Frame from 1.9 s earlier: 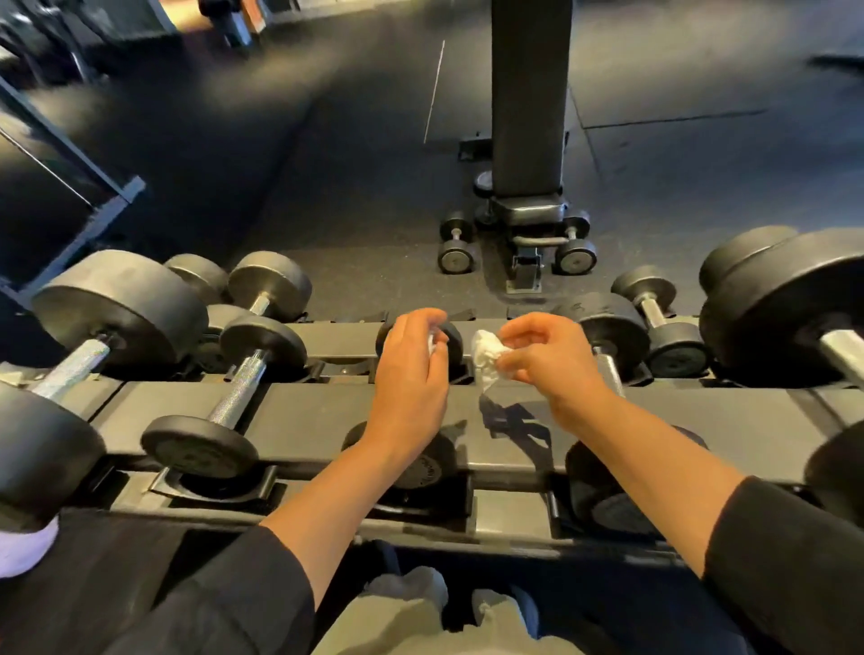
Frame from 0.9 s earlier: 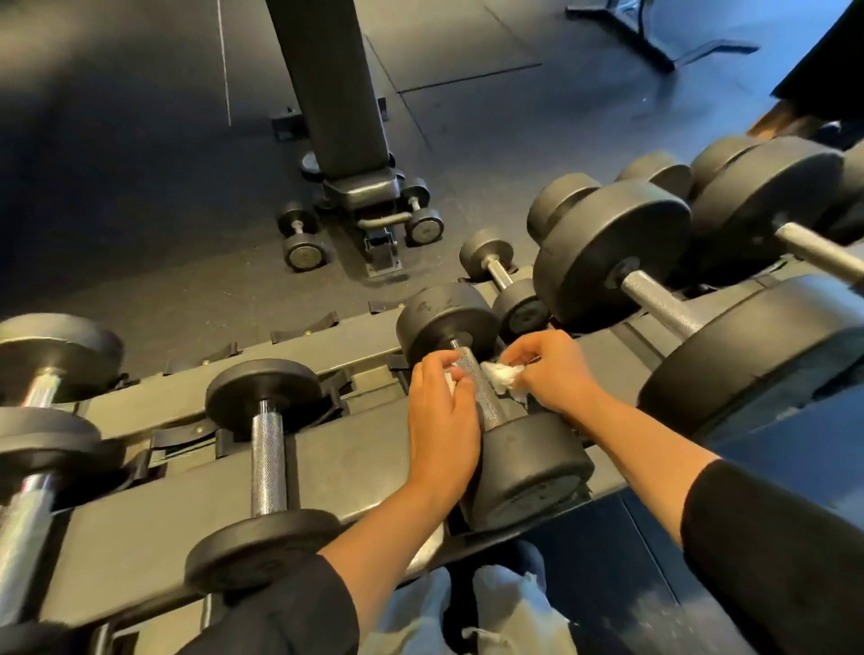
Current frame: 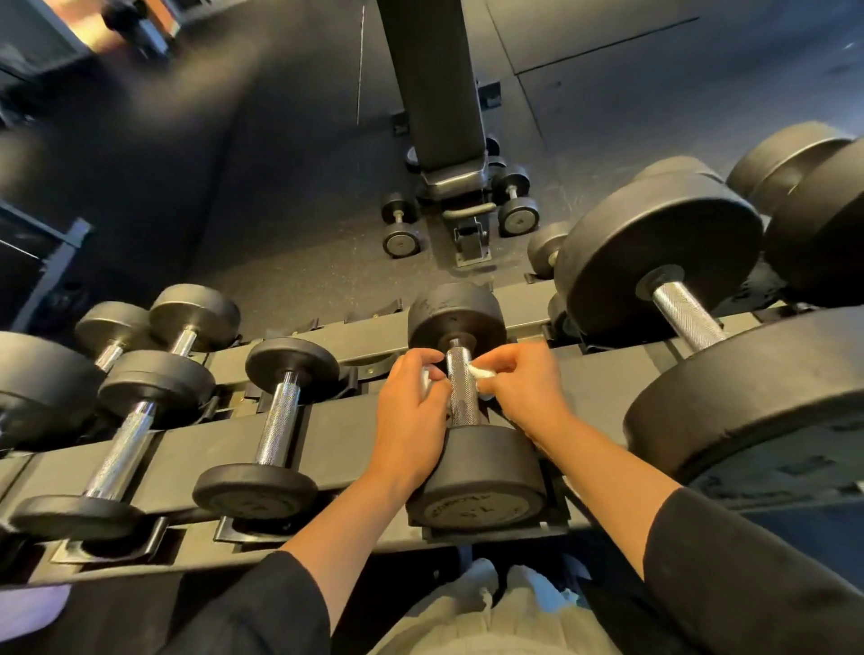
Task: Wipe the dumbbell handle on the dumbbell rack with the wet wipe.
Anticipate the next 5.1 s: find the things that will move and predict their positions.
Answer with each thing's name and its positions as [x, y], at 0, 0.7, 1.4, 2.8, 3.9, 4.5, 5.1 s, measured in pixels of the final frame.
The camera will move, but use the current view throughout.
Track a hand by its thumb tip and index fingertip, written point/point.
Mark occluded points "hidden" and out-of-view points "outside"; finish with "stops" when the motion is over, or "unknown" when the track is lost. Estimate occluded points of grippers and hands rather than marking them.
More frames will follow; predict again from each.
white wet wipe: [481, 373] [455, 354] [429, 370] [429, 405] [630, 289] [674, 358] [663, 304]
small crumpled white wipe: [425, 381] [417, 388] [398, 404] [407, 412] [593, 299] [608, 340] [624, 311]
left hand: [444, 375]/[453, 357] [432, 374]/[439, 360] [403, 402]/[401, 373] [407, 412]/[410, 389] [598, 297]/[575, 242] [609, 335]/[575, 275] [637, 300]/[637, 239]
right hand: [477, 379]/[469, 363] [458, 353]/[454, 344] [425, 362]/[428, 354] [450, 398]/[431, 397] [667, 268]/[628, 271] [710, 335]/[669, 352] [697, 301]/[666, 294]

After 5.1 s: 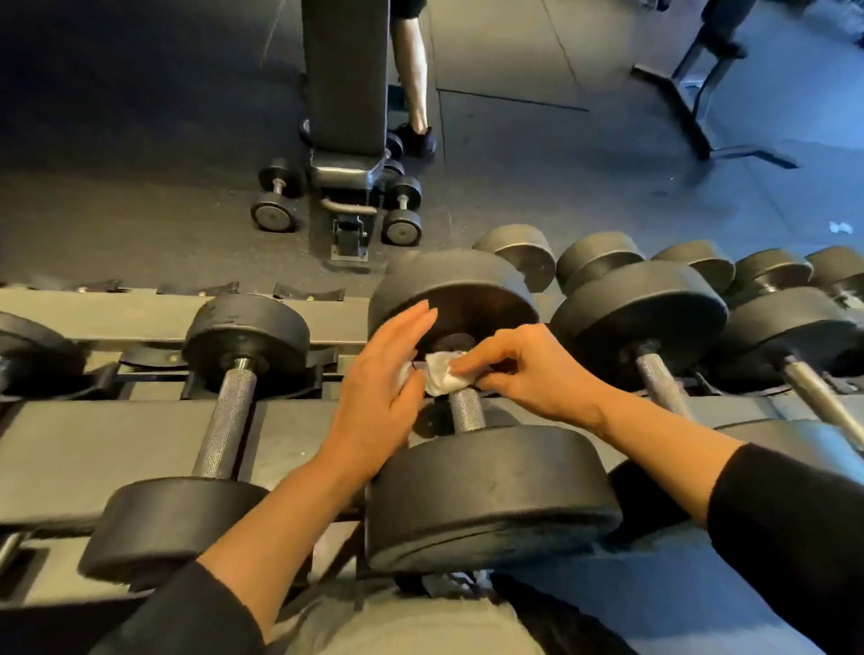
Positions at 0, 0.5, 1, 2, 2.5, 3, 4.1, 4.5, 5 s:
white wet wipe: [445, 373] [487, 366] [486, 376] [500, 401] [507, 415] [605, 346] [660, 432] [645, 349] [668, 414]
small crumpled white wipe: [404, 375] [438, 362] [469, 366] [475, 372] [474, 373] [571, 342] hidden hidden hidden
left hand: [417, 367]/[432, 308] [461, 356]/[476, 300] [490, 357]/[492, 317] [487, 376]/[504, 326] [485, 375]/[501, 320] [596, 344]/[601, 295] [614, 378]/[640, 302] [614, 380]/[640, 305] [608, 382]/[647, 311]
right hand: [473, 377]/[450, 364] [518, 356]/[490, 348] [489, 373]/[473, 356] [511, 450]/[506, 449] [499, 420]/[497, 413] [603, 354]/[600, 341] [669, 418]/[657, 415] [667, 340]/[650, 332] [693, 413]/[683, 410]

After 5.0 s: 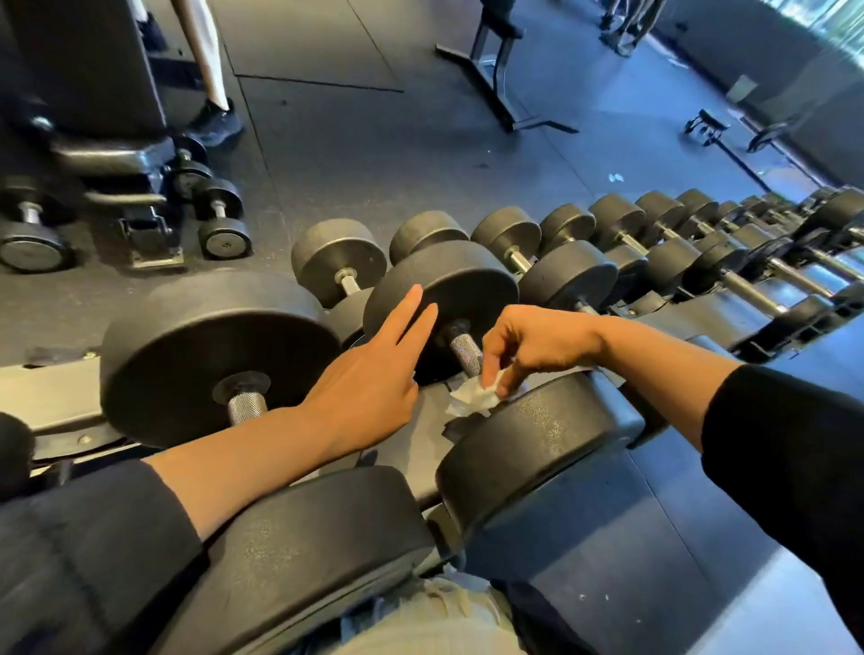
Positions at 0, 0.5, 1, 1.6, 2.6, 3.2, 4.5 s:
white wet wipe: [477, 396] [476, 348] [489, 363] [489, 352] [514, 359] [601, 300] [596, 309]
small crumpled white wipe: hidden hidden [472, 341] [495, 344] [499, 345] hidden hidden
left hand: [414, 380]/[433, 298] [493, 338]/[479, 262] [488, 339]/[470, 268] [502, 335]/[487, 273] [505, 338]/[499, 278] [600, 346]/[573, 276] [592, 345]/[572, 272]
right hand: [497, 387]/[487, 388] [480, 352]/[475, 344] [500, 355]/[497, 352] [486, 352]/[478, 343] [513, 362]/[505, 349] [599, 299]/[594, 293] [600, 301]/[583, 293]

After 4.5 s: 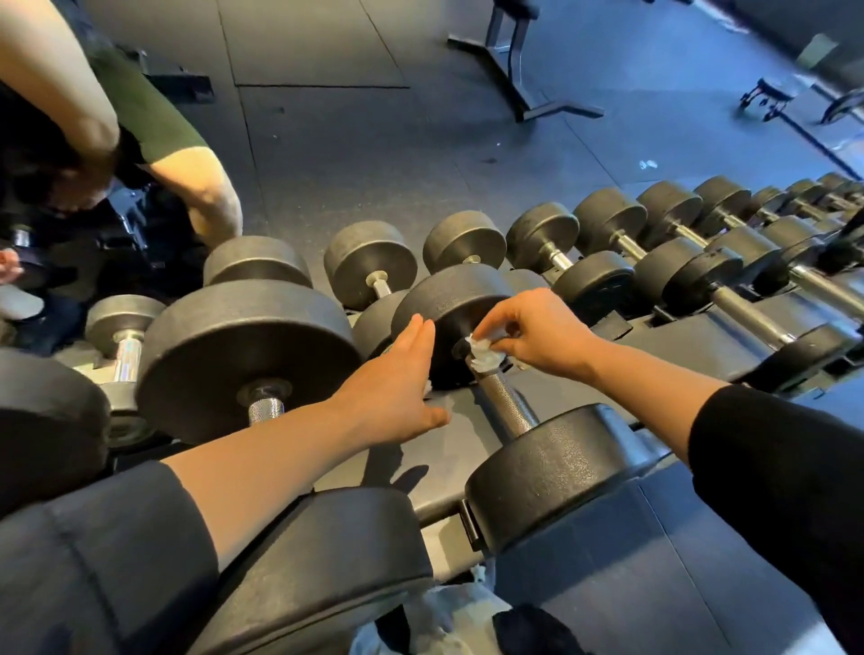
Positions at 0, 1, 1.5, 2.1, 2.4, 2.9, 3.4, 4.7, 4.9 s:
white wet wipe: [483, 354] [507, 354] [542, 397] [519, 381] [543, 395] [546, 407] [521, 395] outside [838, 294]
left hand: [455, 409]/[439, 308] [511, 367]/[478, 317] [528, 361]/[497, 321] [528, 368]/[508, 325] [527, 368]/[506, 323] [527, 365]/[505, 321] [524, 367]/[497, 321] [807, 315]/[777, 290] [789, 307]/[755, 286]
right hand: [488, 343]/[468, 332] [516, 341]/[500, 331] [536, 407]/[534, 391] [510, 390]/[518, 372] [539, 398]/[537, 383] [542, 417]/[532, 407] [520, 397]/[509, 388] outside [837, 293]/[837, 279]

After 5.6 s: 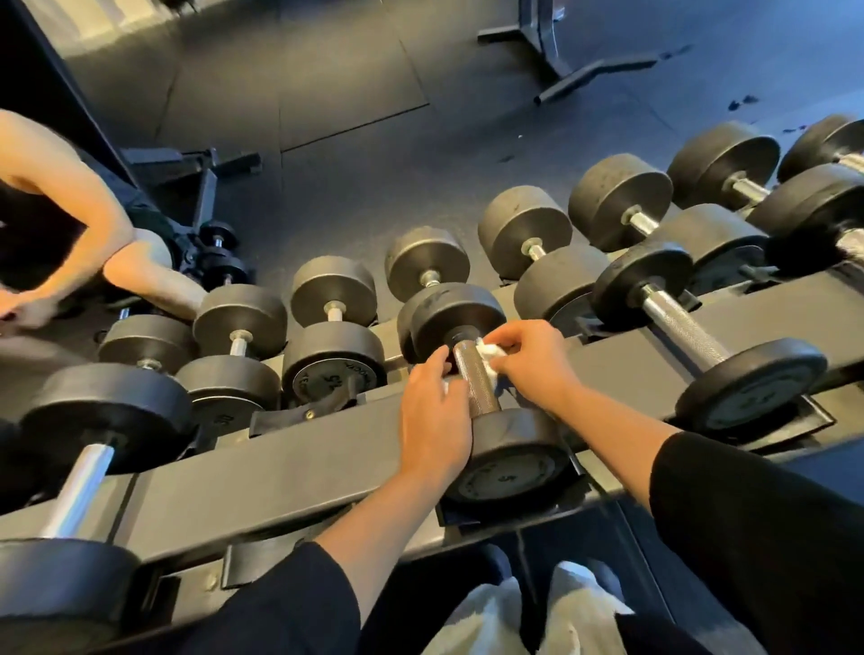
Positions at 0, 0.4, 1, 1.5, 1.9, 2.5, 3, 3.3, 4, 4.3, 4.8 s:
white wet wipe: [490, 354] [493, 372] [467, 343] [490, 399] [458, 351] [440, 349] [456, 382] [429, 369] [463, 418] [570, 287] [640, 292]
small crumpled white wipe: hidden hidden hidden [436, 384] [412, 401] hidden hidden hidden hidden hidden hidden
left hand: [456, 371]/[446, 338] [450, 374]/[439, 339] [445, 376]/[433, 336] [446, 373]/[431, 333] [420, 387]/[391, 352] [412, 383]/[387, 343] [410, 387]/[391, 350] [413, 386]/[392, 349] [415, 390]/[404, 351] [458, 340]/[450, 299] [624, 319]/[613, 287]
right hand: [489, 357]/[480, 345] [489, 376]/[483, 366] [471, 340]/[459, 327] [489, 407]/[470, 406] [466, 349]/[443, 349] [445, 343]/[422, 344] [468, 375]/[441, 382] [449, 370]/[420, 376] [480, 416]/[467, 422] [590, 287]/[559, 284] [659, 286]/[625, 289]

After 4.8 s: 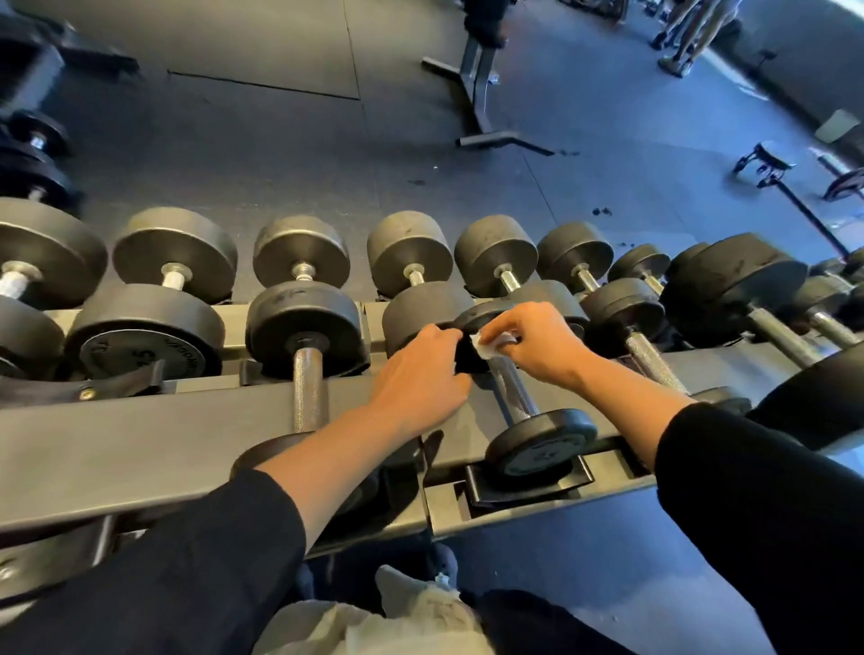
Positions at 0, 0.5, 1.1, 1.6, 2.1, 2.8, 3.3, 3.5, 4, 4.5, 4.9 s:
white wet wipe: [489, 344] [520, 410] [526, 384] [505, 350] [538, 356] [513, 368] [533, 394] [534, 394] [616, 334] [651, 330] [629, 341]
small crumpled white wipe: hidden hidden hidden hidden [503, 372] hidden hidden hidden [572, 331] hidden hidden
left hand: [468, 366]/[467, 334] [473, 401]/[458, 347] [506, 385]/[488, 334] [500, 389]/[481, 340] [531, 365]/[506, 330] [492, 375]/[489, 351] [486, 372]/[484, 350] [495, 374]/[486, 346] [599, 340]/[597, 301] [598, 363]/[603, 309] [600, 368]/[606, 313]
right hand: [504, 343]/[477, 338] [525, 409]/[507, 409] [525, 384]/[517, 372] [509, 350]/[496, 331] [539, 356]/[534, 344] [517, 367]/[508, 351] [529, 404]/[539, 393] [533, 401]/[540, 394] [617, 342]/[617, 317] [658, 330]/[642, 313] [640, 341]/[622, 339]

